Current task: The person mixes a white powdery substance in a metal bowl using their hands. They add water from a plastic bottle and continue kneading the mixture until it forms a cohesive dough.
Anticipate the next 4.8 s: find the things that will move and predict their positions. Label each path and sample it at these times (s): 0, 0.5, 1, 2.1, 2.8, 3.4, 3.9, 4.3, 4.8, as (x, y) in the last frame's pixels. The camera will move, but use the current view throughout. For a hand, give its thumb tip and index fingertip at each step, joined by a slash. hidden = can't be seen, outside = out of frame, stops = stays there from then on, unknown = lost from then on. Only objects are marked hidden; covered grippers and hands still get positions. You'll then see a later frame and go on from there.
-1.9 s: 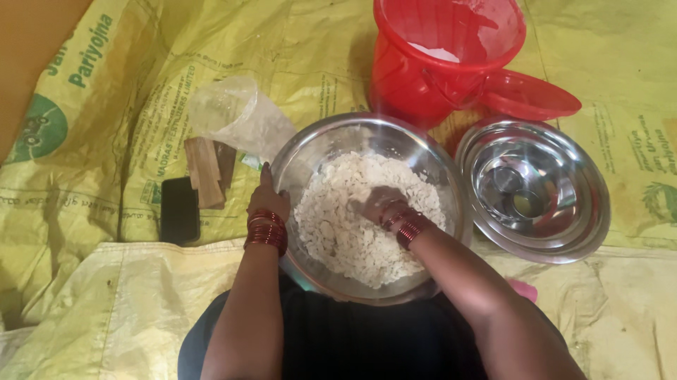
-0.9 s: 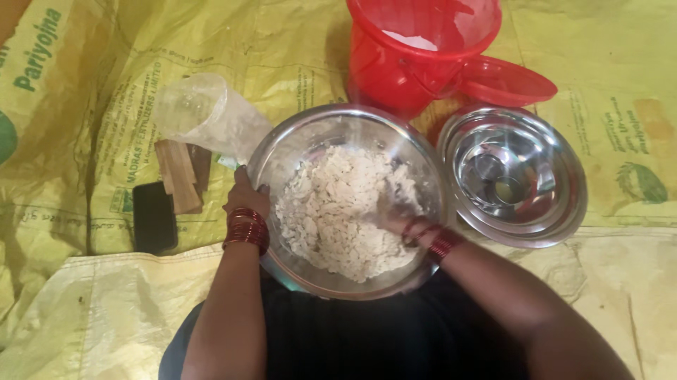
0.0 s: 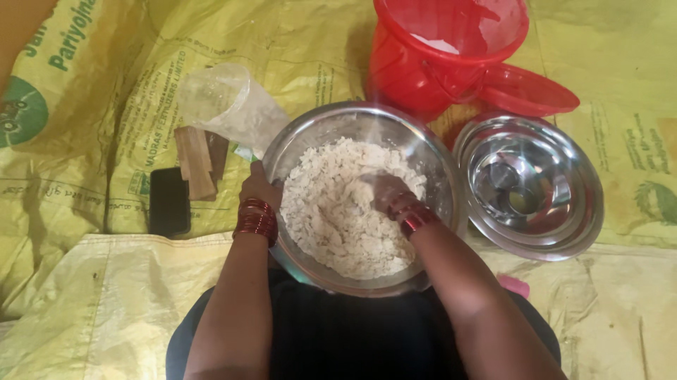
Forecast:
right hand: (374, 199)/(358, 175) (382, 178)/(386, 173) (369, 191)/(379, 191) (372, 258)/(386, 217) (380, 222)/(364, 217) (382, 187)/(395, 175) (375, 203)/(379, 190) (391, 188)/(402, 184) (349, 221)/(340, 189)

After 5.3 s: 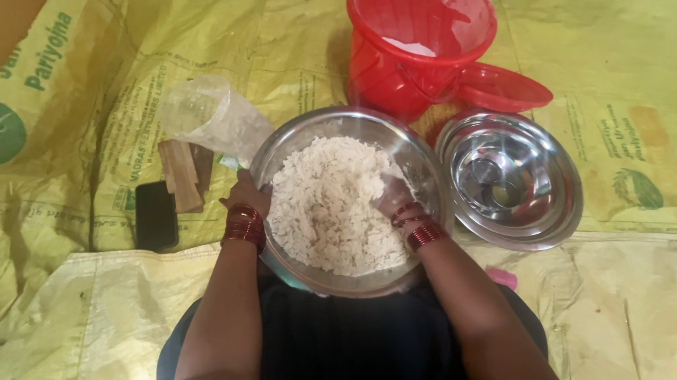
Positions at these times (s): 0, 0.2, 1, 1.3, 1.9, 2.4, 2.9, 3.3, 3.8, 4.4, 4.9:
crumbly white flour dough: (340, 205) (339, 207) (337, 206) (337, 207) (344, 207) (356, 201) stops
right hand: (372, 201)/(376, 175) (371, 192)/(386, 168) (376, 184)/(389, 175) (377, 181)/(391, 173) (282, 206)/(280, 168) (339, 232)/(316, 223) (348, 181)/(361, 163) (331, 197)/(348, 190) (349, 197)/(357, 181) (354, 173)/(372, 159) (328, 247)/(305, 213)

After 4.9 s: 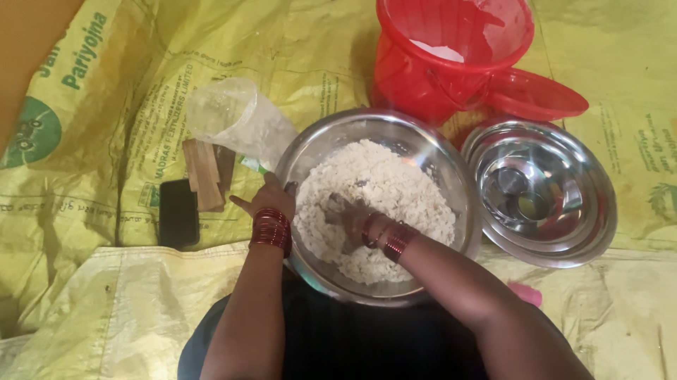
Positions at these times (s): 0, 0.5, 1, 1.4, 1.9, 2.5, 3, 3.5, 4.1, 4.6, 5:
crumbly white flour dough: (373, 209) (368, 216) (375, 220) (374, 217) (371, 213) (368, 217) (361, 216) (367, 217) (364, 216) (370, 220) (379, 214)
left hand: (295, 184)/(271, 180) (296, 185)/(269, 177) (299, 194)/(281, 166) (299, 192)/(286, 160) (299, 196)/(284, 161) (298, 195)/(284, 163) (302, 215)/(276, 180) (303, 376)/(274, 335) outside (215, 362)/(163, 337) (251, 258)/(200, 218)
right hand: (347, 253)/(325, 217) (377, 182)/(386, 157) (360, 211)/(381, 190) (406, 283)/(410, 236) (373, 229)/(371, 194) (381, 202)/(398, 174) (389, 257)/(386, 233) (388, 258)/(386, 225) (387, 260)/(390, 233) (394, 235)/(396, 207) (399, 189)/(414, 181)

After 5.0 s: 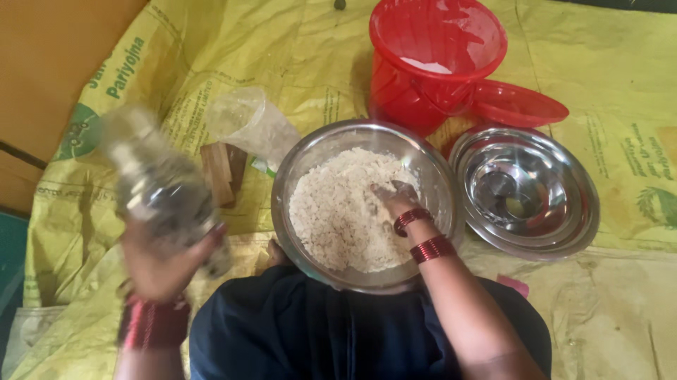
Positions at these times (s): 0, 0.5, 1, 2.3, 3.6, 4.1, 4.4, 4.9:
clear plastic bottle with black floral print: (169, 195) (285, 171) (272, 188) (264, 190) (259, 183) (262, 189) (267, 192) (270, 192)
left hand: (220, 230)/(178, 195) (297, 194)/(270, 150) (275, 203)/(281, 166) (265, 198)/(280, 169) (277, 201)/(257, 157) (273, 208)/(268, 166) (264, 198)/(281, 172) (272, 195)/(290, 171)
right hand: (374, 188)/(390, 182) (374, 192)/(374, 192) (381, 161)/(376, 159) (371, 169)/(366, 167) (353, 212)/(354, 228) (372, 151)/(361, 151) (383, 169)/(375, 170) (380, 179)/(371, 178)

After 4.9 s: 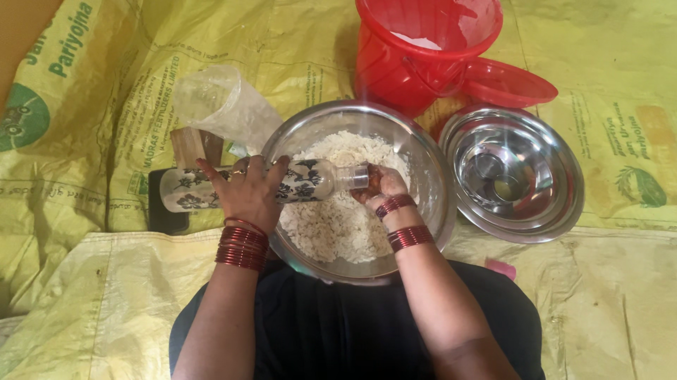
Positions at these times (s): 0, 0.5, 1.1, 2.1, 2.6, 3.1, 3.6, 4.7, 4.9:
clear plastic bottle with black floral print: (261, 184) (254, 182) (248, 179) (255, 171) (258, 178) (256, 181) (252, 180) (197, 157) (198, 157)
left hand: (264, 186)/(283, 160) (258, 180)/(279, 158) (252, 180)/(267, 154) (263, 191)/(247, 144) (259, 181)/(272, 153) (262, 186)/(281, 159) (258, 178)/(279, 158) (234, 173)/(183, 154) (235, 168)/(184, 154)
right hand: (375, 165)/(366, 164) (370, 166)/(365, 166) (361, 151)/(355, 152) (349, 119)/(344, 125) (377, 161)/(374, 170) (364, 167)/(356, 170) (362, 169)/(355, 170) (341, 190)/(341, 201) (366, 183)/(365, 192)

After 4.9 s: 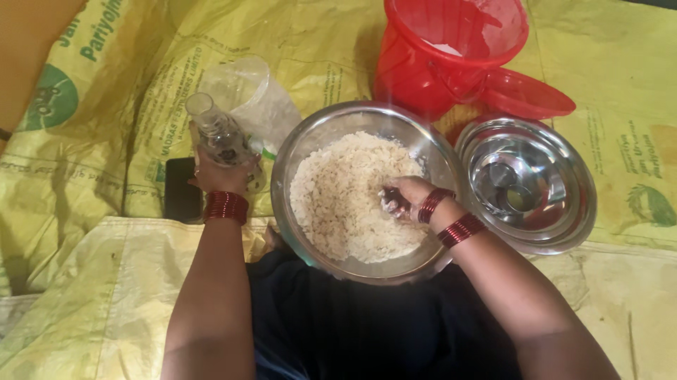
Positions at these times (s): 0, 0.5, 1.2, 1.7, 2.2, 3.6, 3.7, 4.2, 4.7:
large steel mixing bowl: (369, 192) (369, 192) (369, 192) (369, 192) (369, 192) (380, 194) stops
crumbly white flour dough: (357, 196) (357, 196) (357, 196) (357, 196) (357, 196) (369, 201) (368, 202) stops
clear plastic bottle with black floral print: (225, 145) (224, 135) (227, 130) (222, 133) (228, 141) (221, 137) stops
left hand: (260, 158)/(213, 140) (259, 151)/(212, 135) (252, 149)/(220, 132) (250, 152)/(211, 131) (256, 190)/(223, 164) (300, 181)/(282, 152) stops
right hand: (385, 182)/(384, 191) (367, 160)/(363, 170) (391, 185)/(385, 195) (365, 167)/(366, 167) (390, 167)/(388, 165) (381, 177)/(398, 158) (374, 163)/(400, 145) (353, 218)/(334, 190) (385, 182)/(385, 174)

